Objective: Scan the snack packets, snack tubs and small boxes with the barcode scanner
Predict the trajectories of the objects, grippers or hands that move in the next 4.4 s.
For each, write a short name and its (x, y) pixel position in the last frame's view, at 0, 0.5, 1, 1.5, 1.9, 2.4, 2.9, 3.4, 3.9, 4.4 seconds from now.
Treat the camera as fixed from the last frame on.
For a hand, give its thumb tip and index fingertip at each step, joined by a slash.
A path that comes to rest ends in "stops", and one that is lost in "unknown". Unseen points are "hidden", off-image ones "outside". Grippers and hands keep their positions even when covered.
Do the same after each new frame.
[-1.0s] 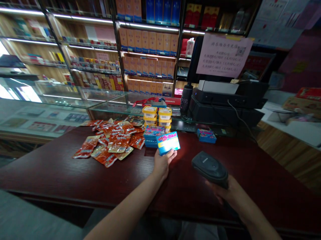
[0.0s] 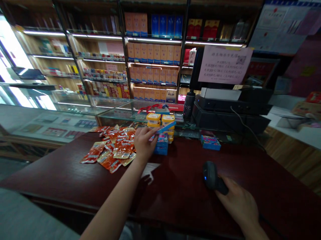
black handheld barcode scanner: (212, 177) (212, 179) (213, 178) (213, 176) (211, 174) (211, 174) (211, 175) (214, 175) (225, 180) (224, 178)
small blue box with pink lettering: (166, 127) (159, 137) stops
small blue box with pink lettering: (211, 140) (211, 140) (211, 140) (211, 140) (211, 140) (212, 140) (209, 139) (179, 151) (177, 148) (177, 149)
left hand: (159, 135)/(160, 131) (157, 142)/(156, 136) (155, 143)/(154, 137) (167, 148)/(170, 142) (202, 148)/(206, 146) (209, 146)/(209, 144) (202, 142)/(202, 142) (185, 159)/(179, 153) (183, 156)/(178, 152) (183, 156)/(178, 152)
right hand: (220, 185)/(217, 177) (220, 186)/(218, 178) (219, 185)/(219, 177) (220, 185)/(219, 176) (219, 184)/(218, 175) (220, 184)/(217, 174) (220, 184)/(217, 175) (221, 185)/(218, 175) (219, 193)/(223, 195) (221, 189)/(221, 180)

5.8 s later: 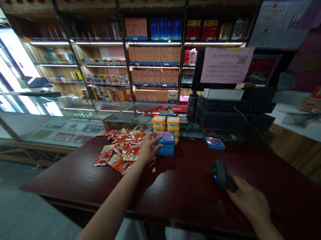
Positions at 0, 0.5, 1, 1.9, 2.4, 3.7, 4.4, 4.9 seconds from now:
small blue box with pink lettering: (215, 142) (215, 142) (215, 142) (205, 141) (191, 146) (189, 145) (173, 122) (165, 134)
left hand: (162, 144)/(163, 136) (161, 140)/(160, 136) (205, 153)/(209, 147) (201, 144)/(202, 146) (196, 153)/(189, 148) (194, 152)/(188, 147) (167, 127)/(170, 123) (165, 140)/(166, 136)

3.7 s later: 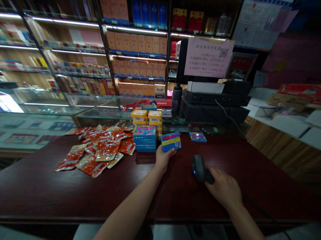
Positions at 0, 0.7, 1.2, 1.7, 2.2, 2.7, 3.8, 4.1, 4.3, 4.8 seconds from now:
black handheld barcode scanner: (200, 170) (200, 171) (200, 171) (200, 171) (201, 169) (200, 168) (202, 167) (208, 167) (207, 169) (192, 170)
small blue box with pink lettering: (171, 141) (153, 118) (145, 131) (146, 130) (143, 129) stops
small blue box with pink lettering: (198, 137) (198, 137) (198, 137) (198, 137) (198, 137) (198, 137) (175, 144) (172, 142) stops
left hand: (175, 148)/(170, 144) (144, 123)/(148, 119) (144, 137)/(145, 133) (153, 138)/(154, 133) (190, 148)/(195, 144) (190, 143)/(192, 141) (175, 148)/(171, 142) (174, 148)/(168, 141) stops
right hand: (209, 177)/(206, 168) (209, 177)/(206, 170) (208, 177)/(205, 170) (209, 177)/(205, 169) (210, 175)/(206, 168) (209, 176)/(205, 168) (208, 175)/(206, 169) (205, 178)/(204, 172) (203, 181)/(203, 174) (202, 180)/(199, 170)

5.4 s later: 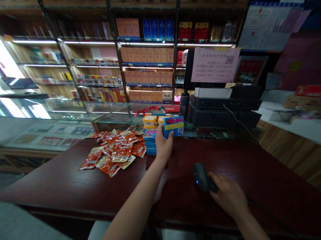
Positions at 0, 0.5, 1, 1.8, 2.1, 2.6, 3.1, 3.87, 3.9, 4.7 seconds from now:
black handheld barcode scanner: (202, 178) (202, 178) (203, 179) (203, 179) (202, 180) (203, 178) (204, 178) (209, 177) stops
small blue box with pink lettering: (174, 127) (159, 131) (155, 132) (150, 130) (154, 132) (158, 152) (160, 158) (167, 160) (169, 160) (190, 144)
left hand: (173, 132)/(168, 126) (158, 138)/(163, 132) (155, 136)/(152, 135) (158, 144)/(161, 134) (157, 141)/(163, 138) (157, 159)/(152, 159) (163, 166)/(158, 162) (166, 167)/(163, 162) (167, 166)/(166, 162) (186, 149)/(185, 146)
right hand: (214, 187)/(207, 175) (214, 187)/(207, 176) (215, 187)/(207, 176) (214, 188)/(207, 177) (213, 187)/(207, 177) (211, 186)/(207, 178) (199, 194)/(203, 191) (220, 188)/(212, 176) (220, 187)/(213, 175) (222, 186)/(214, 173)

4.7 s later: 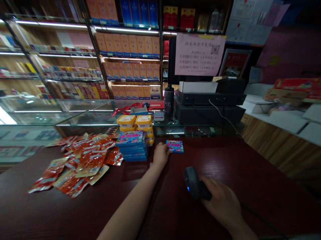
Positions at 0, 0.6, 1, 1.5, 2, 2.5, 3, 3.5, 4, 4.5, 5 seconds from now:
small blue box with pink lettering: (131, 137) (131, 137) (131, 137) (131, 137) (131, 142) (155, 146) (158, 152) (157, 152) (164, 154) (182, 137) (182, 138)
small blue box with pink lettering: (175, 147) (184, 140) (185, 141) (185, 141) (185, 141) (185, 141) (185, 141) (185, 141) (185, 141) (185, 141) hidden
left hand: (171, 152)/(170, 149) (176, 149)/(181, 144) (150, 153)/(156, 144) (131, 152)/(135, 144) (128, 152)/(133, 147) (153, 155)/(149, 153) (159, 159)/(154, 153) (159, 159)/(154, 153) (163, 160)/(161, 157) (180, 143)/(181, 144) (178, 144)/(177, 141)
right hand: (207, 193)/(199, 179) (206, 192)/(198, 180) (206, 194)/(199, 182) (205, 194)/(199, 182) (205, 193)/(200, 182) (205, 193)/(199, 180) (189, 197)/(191, 185) (191, 200)/(192, 188) (206, 193)/(200, 181) stops

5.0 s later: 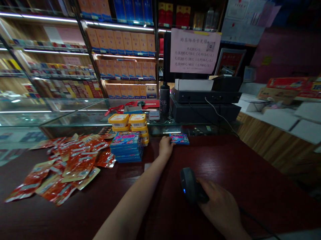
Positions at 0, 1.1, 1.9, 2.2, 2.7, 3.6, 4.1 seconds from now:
small blue box with pink lettering: (126, 139) (124, 141) (152, 152) (151, 154) (150, 153) (173, 138) (180, 137)
left hand: (174, 144)/(173, 141) (137, 152)/(135, 140) (145, 157)/(142, 157) (145, 157)/(143, 158) (149, 158)/(143, 158) (167, 146)/(171, 140) (178, 146)/(178, 136)
right hand: (202, 193)/(195, 181) (202, 195)/(196, 184) (202, 196)/(195, 183) (190, 203)/(191, 192) (184, 202)/(190, 202) (200, 196)/(195, 183) (200, 196)/(193, 183)

